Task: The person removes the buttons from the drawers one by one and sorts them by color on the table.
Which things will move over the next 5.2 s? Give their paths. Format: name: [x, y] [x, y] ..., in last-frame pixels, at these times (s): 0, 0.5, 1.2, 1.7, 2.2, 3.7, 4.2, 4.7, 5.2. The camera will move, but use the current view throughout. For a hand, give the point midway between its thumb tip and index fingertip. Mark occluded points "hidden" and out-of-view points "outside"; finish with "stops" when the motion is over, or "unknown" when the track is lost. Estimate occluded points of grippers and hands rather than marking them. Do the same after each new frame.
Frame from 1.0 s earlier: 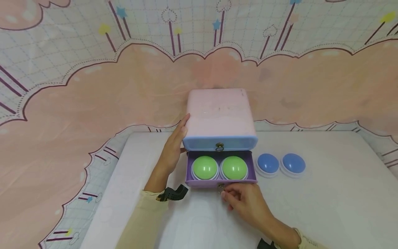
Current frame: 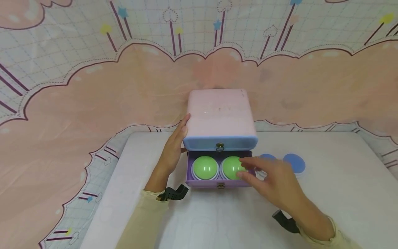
green button: [234, 168] [232, 168] [234, 166] [234, 166] [236, 165] [263, 161] [276, 168] [278, 181] [278, 187]
right hand: [235, 170] [229, 169] [227, 169] [227, 168] [230, 168] [259, 163] [272, 169] [272, 181] [271, 188]

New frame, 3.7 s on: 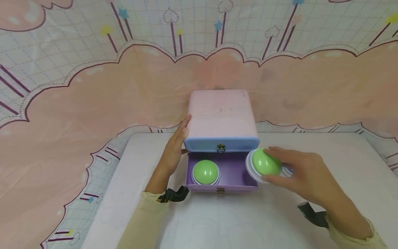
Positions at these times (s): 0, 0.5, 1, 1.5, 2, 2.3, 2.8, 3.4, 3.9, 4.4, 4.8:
green button: [264, 165] [278, 170] [280, 183] [279, 190] stops
right hand: [260, 165] [273, 171] [274, 183] [272, 190] [271, 193] [270, 193] [270, 192] [263, 180] [243, 169] [216, 168] [200, 170]

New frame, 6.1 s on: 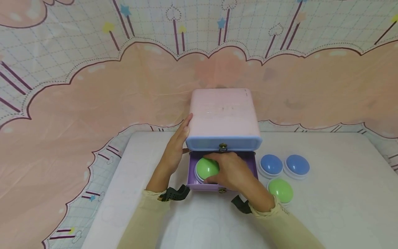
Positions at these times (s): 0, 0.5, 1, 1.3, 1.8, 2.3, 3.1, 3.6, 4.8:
green button: [207, 169] [212, 168] [218, 167] [222, 166] [232, 165] [253, 165] [295, 166] [309, 176] [312, 191]
right hand: [200, 170] [204, 168] [210, 164] [214, 163] [225, 162] [247, 162] [290, 164] [303, 172] [304, 190]

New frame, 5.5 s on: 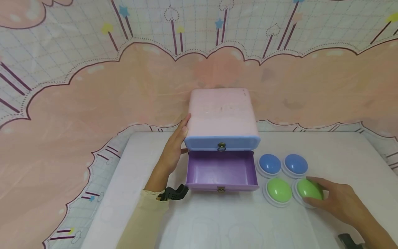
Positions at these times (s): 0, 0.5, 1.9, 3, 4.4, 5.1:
purple middle drawer: [221, 173] [221, 173] [221, 173] [221, 166] [221, 163] [221, 163]
right hand: [301, 189] [301, 188] [246, 187] [244, 172] [221, 176] [214, 176]

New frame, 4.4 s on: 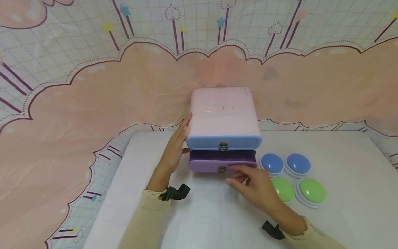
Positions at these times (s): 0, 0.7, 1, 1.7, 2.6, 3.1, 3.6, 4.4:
right hand: [223, 176] [216, 176] [216, 171] [216, 166] [216, 164] [218, 169] [218, 172] [219, 175]

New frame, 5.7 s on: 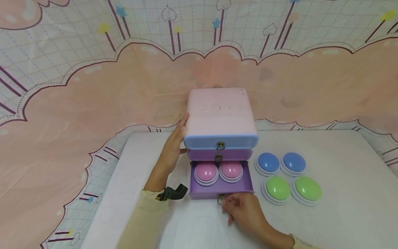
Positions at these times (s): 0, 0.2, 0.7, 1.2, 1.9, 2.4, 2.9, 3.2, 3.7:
right hand: [218, 205] [218, 207] [223, 206] [212, 178] [196, 174] [196, 174] [196, 179] [195, 178] [197, 176]

